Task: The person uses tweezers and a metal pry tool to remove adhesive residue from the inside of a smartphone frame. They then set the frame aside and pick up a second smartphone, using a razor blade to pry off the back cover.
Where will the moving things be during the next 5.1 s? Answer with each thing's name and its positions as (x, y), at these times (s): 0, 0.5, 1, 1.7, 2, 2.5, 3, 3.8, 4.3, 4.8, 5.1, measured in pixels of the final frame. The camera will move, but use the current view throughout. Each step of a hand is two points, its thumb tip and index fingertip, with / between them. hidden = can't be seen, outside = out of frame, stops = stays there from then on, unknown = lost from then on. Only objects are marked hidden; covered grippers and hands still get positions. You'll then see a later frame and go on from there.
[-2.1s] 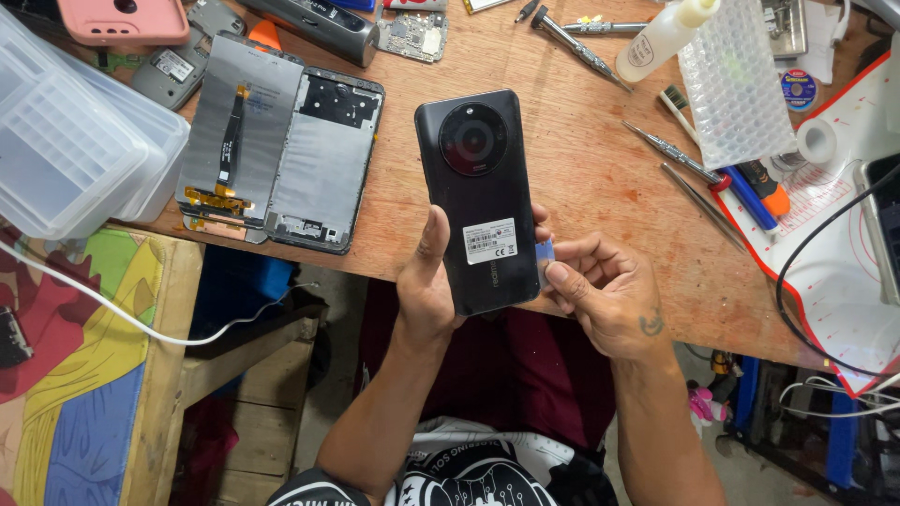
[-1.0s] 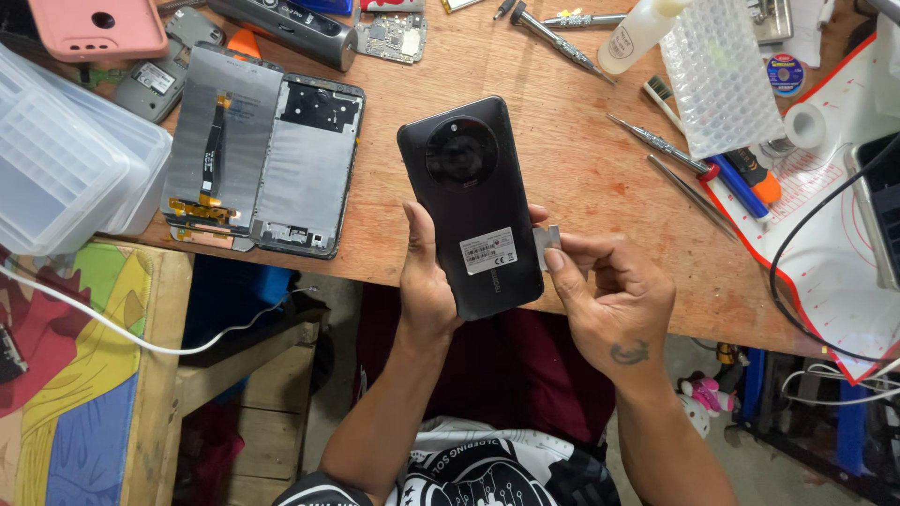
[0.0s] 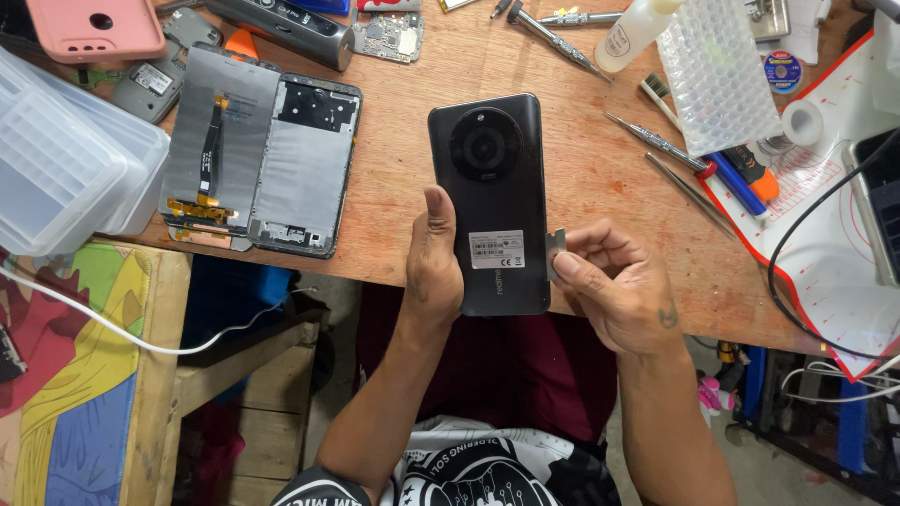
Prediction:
black smartphone body: (489, 205) (489, 195) (488, 197) (488, 186) (476, 181) (490, 178) (468, 170) (480, 173) (480, 180) (491, 183) (488, 186)
black phone back cover with round cutout: (489, 207) (489, 197) (486, 199) (486, 188) (474, 183) (495, 175) (507, 176) (530, 180) (534, 180) (576, 172) (615, 169)
small razor blade: (557, 246) (542, 250) (543, 242) (557, 190) stops
left hand: (423, 193)/(491, 212) (534, 194)/(449, 126) (542, 203)/(452, 124) (548, 187)/(449, 115) (545, 183)/(434, 118) (450, 201)/(441, 121) (476, 206)/(421, 130) (486, 210)/(477, 153) stops
right hand: (563, 258)/(561, 247) (545, 264)/(552, 248) (546, 251)/(551, 242) (543, 242)/(558, 196) (527, 242)/(546, 197) (521, 232)/(542, 175) (475, 262)/(546, 169) (481, 262)/(562, 183) (482, 264)/(564, 181) (502, 264)/(583, 178) (549, 275)/(589, 181)

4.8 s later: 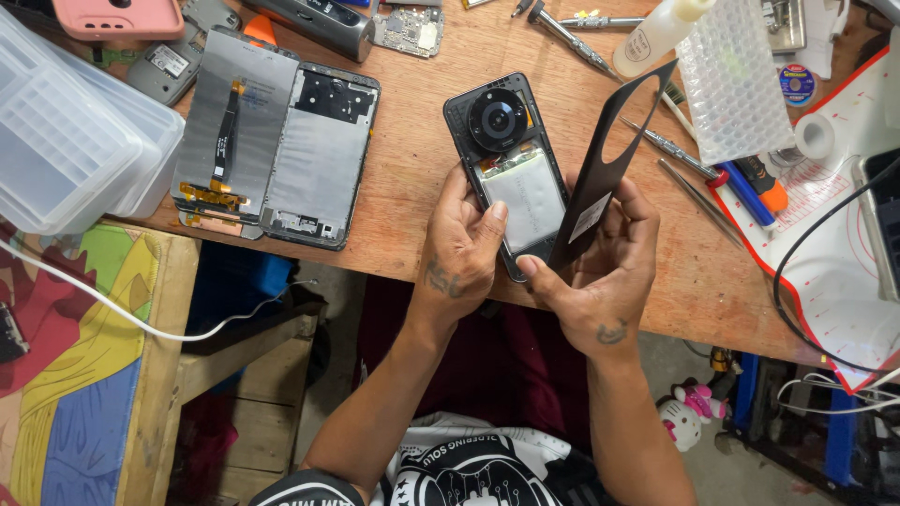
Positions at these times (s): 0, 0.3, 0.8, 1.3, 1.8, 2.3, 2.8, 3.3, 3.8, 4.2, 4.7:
black smartphone body: (512, 177) (509, 181) (513, 180) (514, 186) (500, 193) (495, 214) (439, 224) (450, 204) (479, 205) (454, 201) (428, 193)
black phone back cover with round cutout: (607, 169) (650, 168) (663, 168) (665, 168) (637, 167) (591, 168) (516, 164) (506, 172) stops
left hand: (502, 205)/(496, 150) (507, 205)/(498, 153) (536, 217)/(510, 154) (524, 207)/(511, 162) (504, 204)/(495, 163) (491, 221)/(487, 180) (426, 226)/(425, 185) (436, 206)/(436, 168) (459, 203)/(454, 159) (436, 201)/(436, 166) (407, 203)/(392, 151)
right hand: (521, 260)/(607, 177) (571, 273)/(612, 180) (605, 280)/(613, 182) (614, 283)/(627, 187) (586, 246)/(669, 173) (565, 241)/(648, 167) (507, 239)/(573, 155) (637, 270)/(706, 237) (656, 307)/(693, 288) (661, 292)/(717, 260) (510, 258)/(565, 200)

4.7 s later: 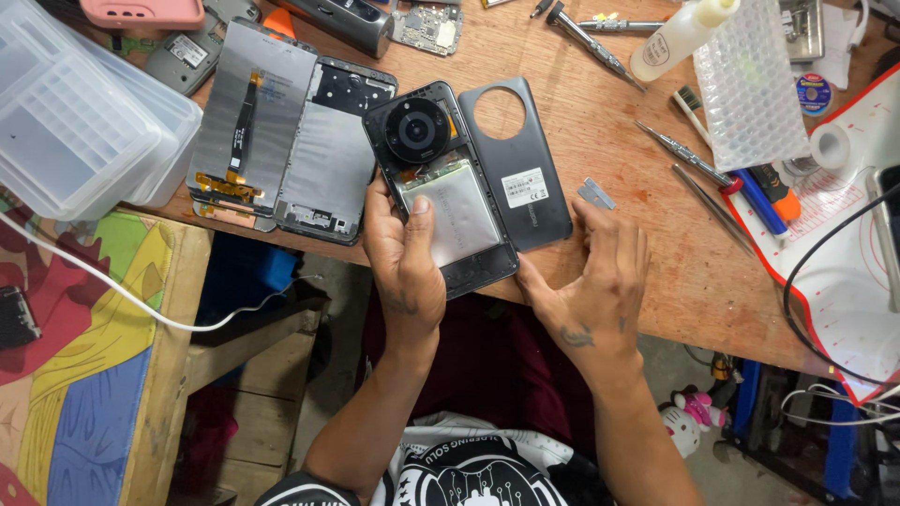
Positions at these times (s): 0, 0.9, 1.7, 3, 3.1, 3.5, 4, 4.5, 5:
black smartphone body: (442, 191) (414, 191) (423, 189) (438, 188) (440, 188) (444, 182) (475, 173) (471, 146) (479, 124)
black phone back cover with round cutout: (516, 164) (497, 141) (506, 185) (543, 156) stops
silver precision screwdriver with red cap: (689, 157) (689, 157) (689, 157) (689, 157) (689, 157) (689, 157) (688, 144) (597, 223) (568, 247)
left hand: (420, 200)/(407, 149) (398, 208)/(386, 171) (396, 200)/(398, 166) (421, 197)/(403, 141) (422, 197)/(402, 140) (458, 194)/(420, 137) (480, 180)/(480, 147) (460, 147)/(483, 113) (433, 126)/(504, 103)
right hand: (519, 259)/(576, 202) (462, 170)/(501, 100) (450, 133)/(499, 144) (609, 191)/(612, 175) (631, 192)/(633, 173) (707, 179)/(710, 162) (681, 148)/(692, 140) (593, 238)/(606, 210) (549, 253)/(563, 233)

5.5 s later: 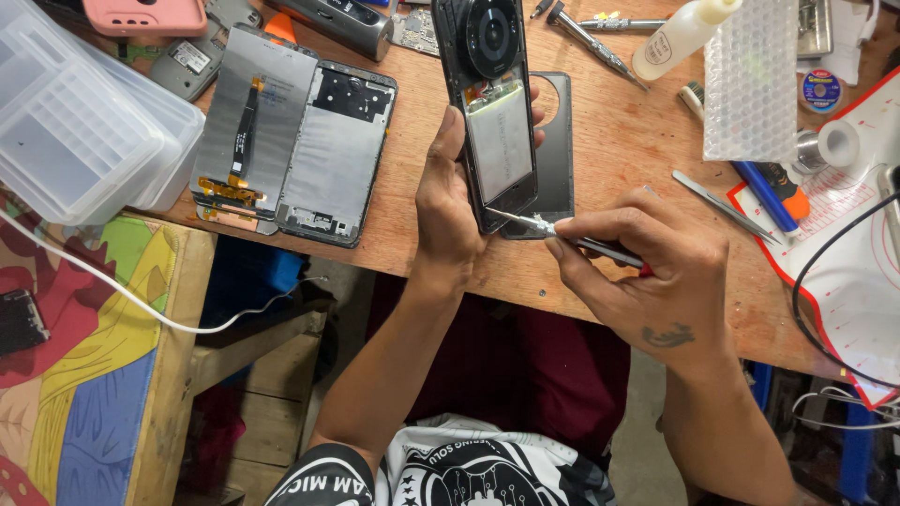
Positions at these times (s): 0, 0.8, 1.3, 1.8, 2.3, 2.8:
black smartphone body: (489, 112) (485, 104) (488, 105) (486, 108) (480, 110) (468, 107)
silver precision screwdriver with red cap: (571, 238) (571, 206) (578, 205) (579, 225) (589, 223) (632, 218)
left hand: (441, 116)/(514, 91) (442, 117)/(510, 87) (450, 119)/(510, 88) (445, 117)/(511, 89) (440, 116)/(509, 88) (429, 112)/(499, 78)
right hand: (553, 240)/(564, 223) (552, 211)/(571, 157) (565, 207)/(568, 192) (562, 239)/(571, 198) (571, 234)/(580, 215) (611, 218)/(626, 202)

